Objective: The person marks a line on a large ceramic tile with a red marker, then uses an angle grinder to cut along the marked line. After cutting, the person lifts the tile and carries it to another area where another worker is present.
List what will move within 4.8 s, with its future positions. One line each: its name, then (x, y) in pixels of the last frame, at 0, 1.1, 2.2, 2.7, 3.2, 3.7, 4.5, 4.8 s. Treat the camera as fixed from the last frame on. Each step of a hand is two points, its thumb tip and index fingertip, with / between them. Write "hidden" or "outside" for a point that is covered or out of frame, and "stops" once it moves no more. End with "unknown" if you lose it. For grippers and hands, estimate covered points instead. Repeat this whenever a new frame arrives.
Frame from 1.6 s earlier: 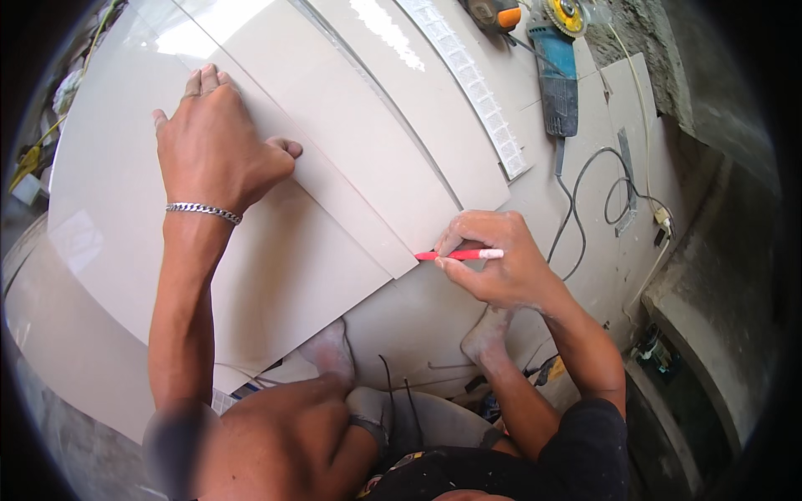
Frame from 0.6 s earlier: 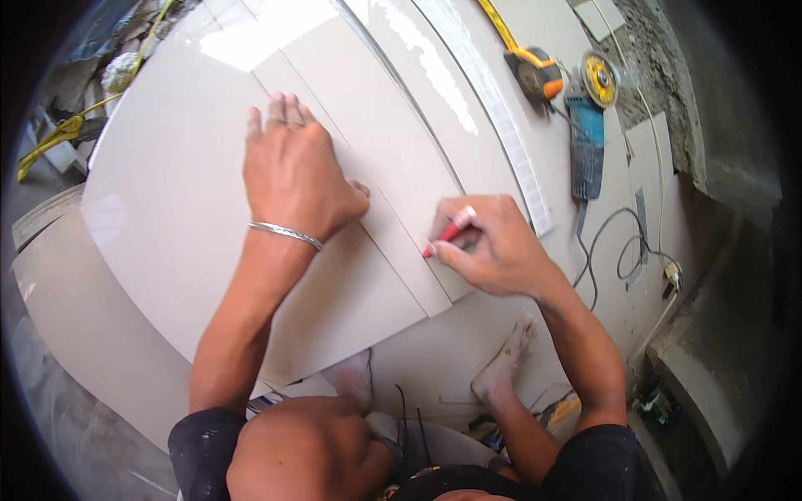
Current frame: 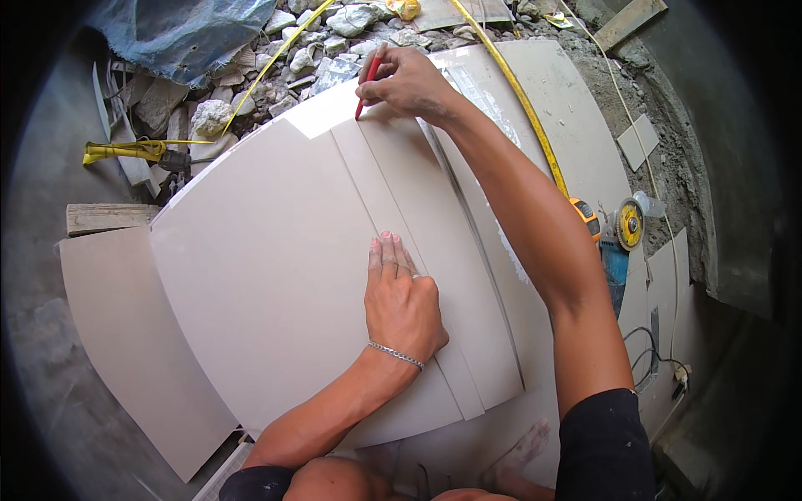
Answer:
red marker: (370, 83) (374, 81) (375, 95) (365, 71) (468, 274) (431, 212) (513, 407) (507, 402)
narrow beige tile strip: (409, 257) (401, 259) (398, 260) (398, 261) (401, 259) (401, 259) (407, 291) (407, 292)
left hand: (423, 319)/(397, 251) (423, 318)/(397, 254) (422, 318)/(395, 252) (421, 318)/(394, 251) (423, 315)/(394, 248) (417, 310)/(392, 243) (415, 306)/(388, 265) (409, 303)/(388, 258)
right hand: (359, 91)/(363, 83) (363, 92)/(367, 88) (366, 108)/(372, 106) (359, 85)/(359, 84) (456, 281)/(462, 280) (417, 219)/(421, 214) (505, 410)/(503, 405) (501, 408)/(499, 407)

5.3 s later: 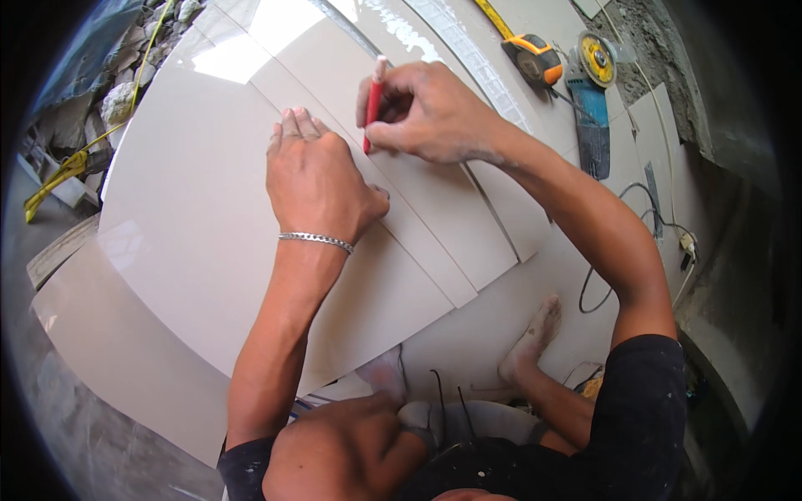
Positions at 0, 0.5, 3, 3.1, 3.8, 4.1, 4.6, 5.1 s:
red marker: (373, 106) outside (582, 246) (587, 244) (606, 304) stops
narrow beige tile strip: (350, 169) (311, 145) (488, 147) stops
teal angle grinder: (590, 106) (590, 106) (590, 106) (590, 106) (590, 106) (590, 106) (617, 133) (760, 306)
left hand: (354, 183)/(307, 123) (367, 198)/(316, 136) outside outside outside unknown
right hand: (372, 134)/(379, 122) (247, 22)/(249, 5) (565, 238)/(563, 241) (573, 239)/(569, 241) (630, 255)/(644, 239) (594, 151)/(619, 133) (604, 157)/(598, 146) (695, 387)/(690, 287)

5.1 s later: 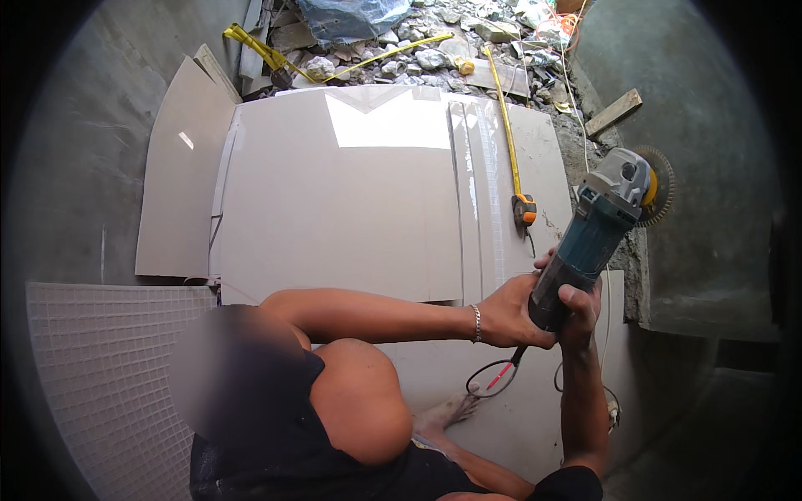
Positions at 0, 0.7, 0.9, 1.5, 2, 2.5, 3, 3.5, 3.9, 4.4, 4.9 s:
teal angle grinder: (595, 234) (492, 211) (478, 210) (470, 203) (453, 181) (407, 96) (396, 91) stops
left hand: (555, 341)/(557, 301) (482, 288)/(474, 266) (477, 295)/(472, 277) (473, 289)/(466, 272) (454, 275)/(460, 250) (418, 114)/(409, 118) (403, 100)/(400, 106) stops
right hand: (566, 287)/(554, 249) (475, 223)/(480, 225) (457, 229)/(471, 231) (449, 216)/(463, 229) (427, 214)/(450, 203) (393, 134)/(416, 130) (391, 119)/(401, 115) stops

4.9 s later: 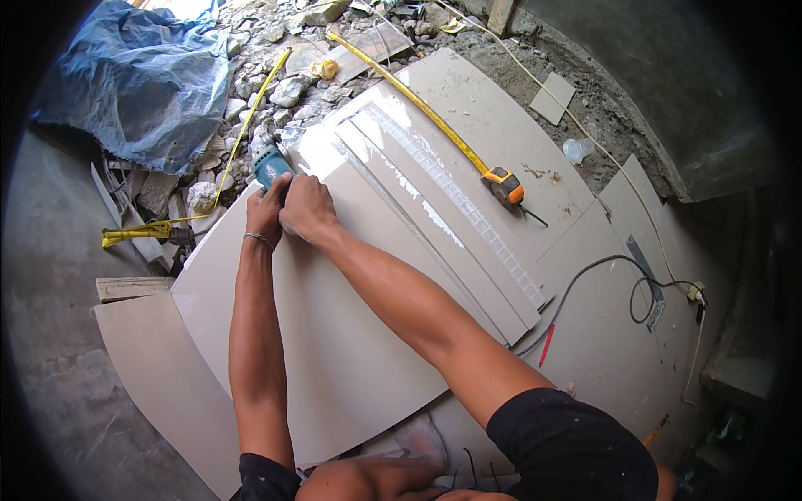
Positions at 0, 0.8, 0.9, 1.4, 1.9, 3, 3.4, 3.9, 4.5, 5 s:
teal angle grinder: (272, 168) (271, 168) (271, 168) (274, 170) (275, 173) (279, 177) (281, 179) (282, 181) (285, 185) (287, 189)
left hand: (286, 174)/(291, 181) (286, 175)/(291, 181) (286, 175)/(291, 182) (287, 176)/(292, 185) (289, 179)/(294, 187) (293, 185)/(297, 193) (295, 187)/(299, 196) (297, 191)/(301, 199) (300, 195)/(303, 201) (302, 199)/(306, 205)
right hand: (289, 206)/(297, 193) (288, 209)/(295, 196) (288, 210)/(295, 197) (290, 211)/(296, 199) (291, 213)/(298, 202) (294, 219)/(302, 207) (297, 222)/(305, 209) (299, 227)/(307, 212) (303, 226)/(310, 217) (305, 235)/(314, 220)

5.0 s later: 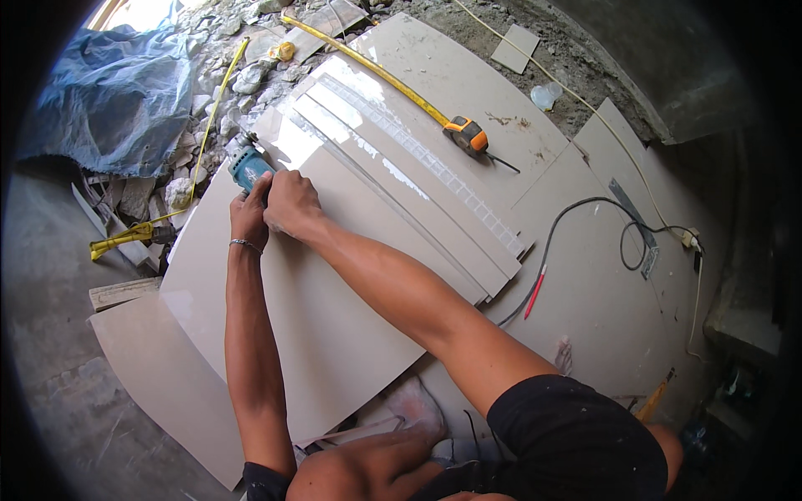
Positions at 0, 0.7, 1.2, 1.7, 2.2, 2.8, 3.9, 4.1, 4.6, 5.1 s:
teal angle grinder: (251, 168) (254, 171) (256, 173) (260, 176) (258, 175) (261, 179) (264, 183) (265, 185) (269, 189) (270, 191)
left hand: (267, 175)/(272, 181) (270, 178)/(275, 185) (274, 182)/(278, 188) (276, 185)/(281, 191) (275, 184)/(281, 190) (275, 187)/(283, 193) (277, 191)/(285, 199) (279, 193)/(286, 199) (284, 197)/(290, 203) (285, 198)/(290, 203)
right hand: (272, 209)/(280, 193) (277, 214)/(284, 199) (280, 217)/(288, 202) (283, 218)/(291, 206) (283, 216)/(291, 205) (284, 217)/(289, 210) (286, 219)/(292, 212) (288, 221)/(294, 214) (292, 229)/(298, 219) unknown

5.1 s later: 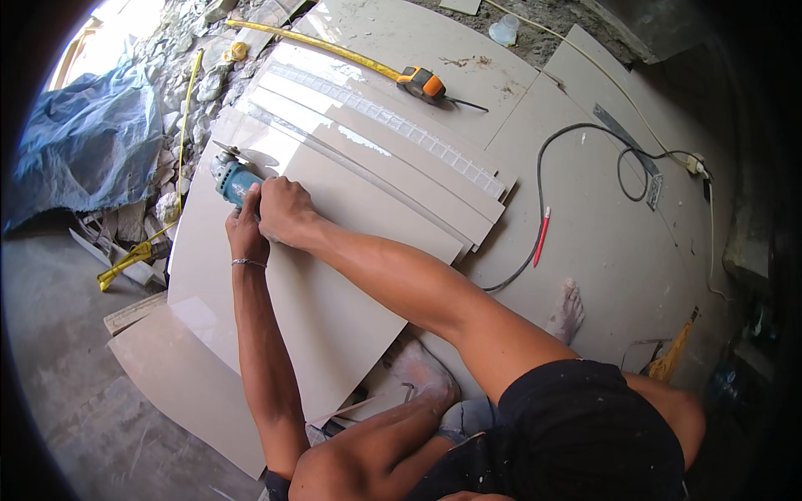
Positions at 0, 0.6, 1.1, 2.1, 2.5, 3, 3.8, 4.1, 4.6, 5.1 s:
teal angle grinder: (239, 184) (243, 188) (247, 190) (255, 199) (257, 197) (262, 200) (267, 205) (270, 206) stops
left hand: (254, 186)/(262, 190) (260, 190)/(267, 193) (263, 192)/(271, 195) (270, 203)/(281, 204) (273, 203)/(282, 205) (279, 203)/(286, 205) (285, 208)/(293, 208) (289, 210)/(295, 210) stops

